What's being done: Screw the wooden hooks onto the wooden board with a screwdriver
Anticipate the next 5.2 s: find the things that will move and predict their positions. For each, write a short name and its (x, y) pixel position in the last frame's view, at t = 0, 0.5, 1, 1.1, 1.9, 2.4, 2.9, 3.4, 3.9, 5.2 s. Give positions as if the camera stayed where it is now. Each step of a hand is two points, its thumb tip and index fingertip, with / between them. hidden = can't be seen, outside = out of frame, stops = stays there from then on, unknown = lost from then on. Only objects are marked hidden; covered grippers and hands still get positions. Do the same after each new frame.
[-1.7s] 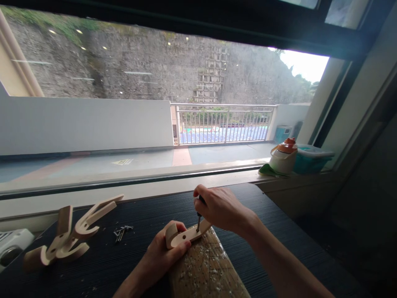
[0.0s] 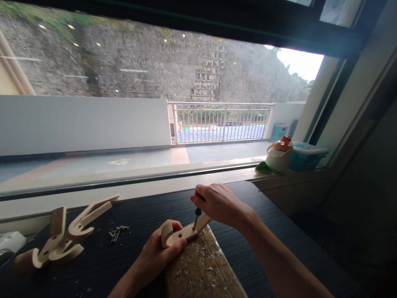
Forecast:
right hand: (194, 196)/(201, 202) (193, 196)/(202, 201) (194, 198)/(202, 204) (194, 196)/(203, 204) (192, 201)/(198, 202) (190, 197)/(199, 200) (192, 201)/(196, 204) (196, 202)/(194, 198) stops

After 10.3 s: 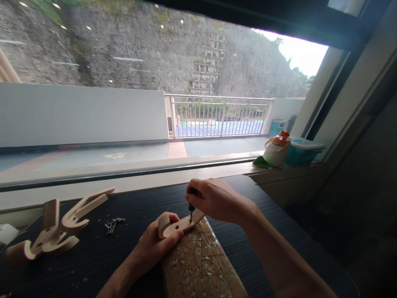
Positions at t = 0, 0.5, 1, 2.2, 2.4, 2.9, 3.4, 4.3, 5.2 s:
right hand: (189, 197)/(191, 198) (190, 194)/(190, 194) (188, 191)/(195, 194) (193, 197)/(194, 200) (191, 195)/(198, 198) (194, 194)/(196, 197) (196, 196)/(195, 193) (192, 192)/(193, 196) (193, 189)/(200, 197)

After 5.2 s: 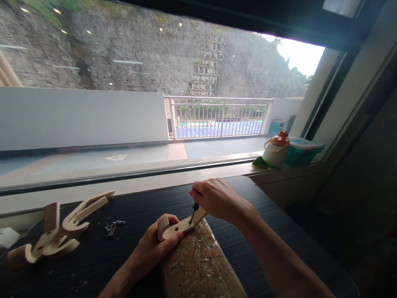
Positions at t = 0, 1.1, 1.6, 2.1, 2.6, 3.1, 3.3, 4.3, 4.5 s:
right hand: (191, 190)/(199, 198) (192, 194)/(192, 198) (188, 196)/(196, 201) (191, 190)/(200, 197) (193, 198)/(190, 200) (190, 195)/(197, 198) (192, 200)/(191, 201) (191, 195)/(195, 200) (190, 190)/(198, 195)

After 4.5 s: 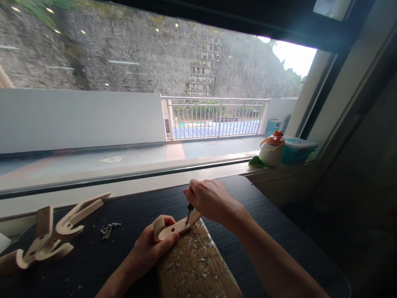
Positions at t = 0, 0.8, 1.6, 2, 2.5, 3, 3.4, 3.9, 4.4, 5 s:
black-handled screwdriver: (190, 207) (189, 204) (182, 202) (181, 205) (181, 205) (181, 204) (179, 210) (181, 205) (181, 205) (178, 213)
wooden hook: (174, 228) (173, 228) (168, 223) (169, 223) (178, 216) stops
wooden board: (195, 260) (195, 260) (191, 253) stops
left hand: (177, 232)/(176, 229) (176, 230)/(174, 227) (170, 224)/(167, 220) (167, 224)/(171, 219) (176, 231)/(183, 219) (176, 232)/(182, 222) stops
right hand: (186, 191)/(194, 196) (185, 186)/(191, 193) (180, 187)/(179, 189) (177, 190)/(172, 185) (178, 191)/(174, 185) (179, 188)/(180, 190) (176, 195)/(169, 194) (180, 189)/(181, 190) (178, 190)/(176, 191) (175, 194)/(170, 192)

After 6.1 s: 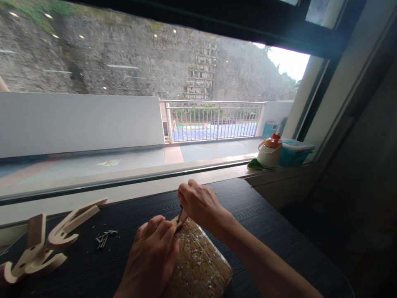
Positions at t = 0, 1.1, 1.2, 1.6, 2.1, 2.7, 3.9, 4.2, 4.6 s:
wooden hook: (176, 223) (175, 222) (175, 222) (176, 223) (176, 223) (175, 223) (166, 231) stops
left hand: (175, 238)/(181, 230) (174, 238)/(181, 229) (174, 238)/(181, 230) (175, 238)/(181, 229) (174, 239)/(180, 230) (175, 239)/(180, 229) (171, 233)/(173, 225) stops

